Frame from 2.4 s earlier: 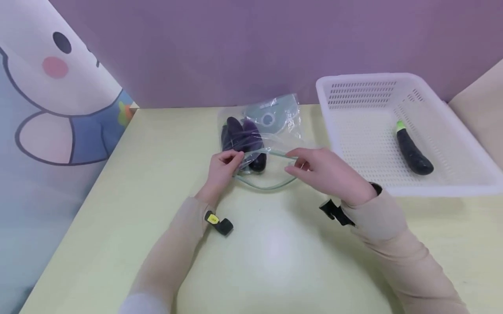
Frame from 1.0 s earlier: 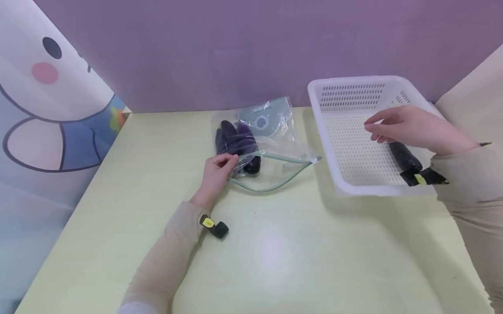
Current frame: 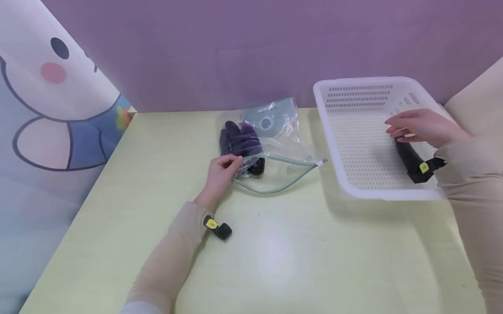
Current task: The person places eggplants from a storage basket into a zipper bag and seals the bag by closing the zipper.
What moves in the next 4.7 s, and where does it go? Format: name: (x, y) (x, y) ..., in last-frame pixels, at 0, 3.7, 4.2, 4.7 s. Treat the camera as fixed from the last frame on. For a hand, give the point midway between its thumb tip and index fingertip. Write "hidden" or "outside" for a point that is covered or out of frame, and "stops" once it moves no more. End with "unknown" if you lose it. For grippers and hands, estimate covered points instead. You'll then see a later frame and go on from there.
dark eggplant with green stem: (408, 155) hidden hidden (397, 142)

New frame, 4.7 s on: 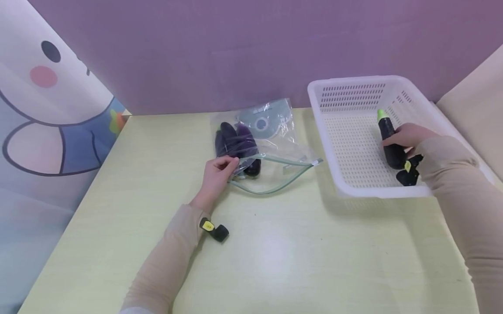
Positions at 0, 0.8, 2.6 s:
dark eggplant with green stem: (390, 140) (387, 130) (372, 111)
right hand: (387, 142) (380, 130) (365, 107)

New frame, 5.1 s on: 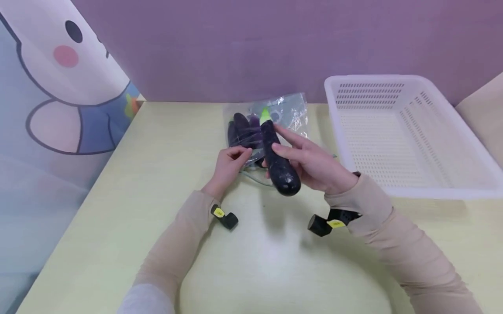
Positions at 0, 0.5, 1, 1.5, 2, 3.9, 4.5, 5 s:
dark eggplant with green stem: (277, 155) (274, 174) (278, 183) (278, 184) (279, 181) (268, 145) (272, 137) (277, 139)
right hand: (272, 134) (265, 155) (269, 168) (267, 173) (269, 172) (267, 137) (266, 129) (272, 134)

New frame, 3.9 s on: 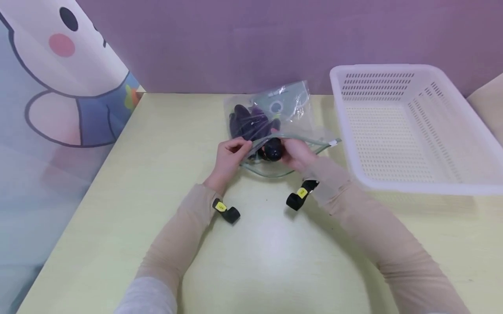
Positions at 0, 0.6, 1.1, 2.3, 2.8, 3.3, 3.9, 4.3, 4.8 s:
dark eggplant with green stem: (270, 140) (275, 131) (280, 133) (278, 130) (275, 129) (277, 129) stops

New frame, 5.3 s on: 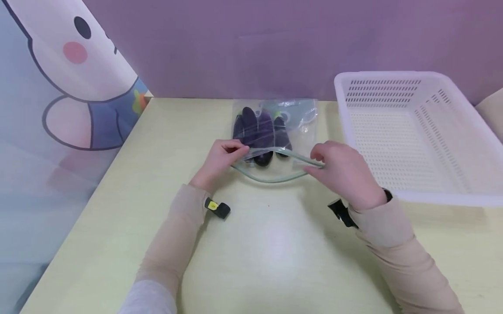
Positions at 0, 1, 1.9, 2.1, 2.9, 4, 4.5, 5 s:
dark eggplant with green stem: (282, 137) (277, 135) (277, 137) (277, 137) (274, 128) (280, 133) stops
left hand: (246, 150) (224, 152) (221, 148) (233, 145) (312, 151) (317, 163) (316, 164) (305, 168)
right hand: (305, 166) (320, 152) (327, 155) (325, 156) (324, 155) (323, 162) (326, 166) (326, 168)

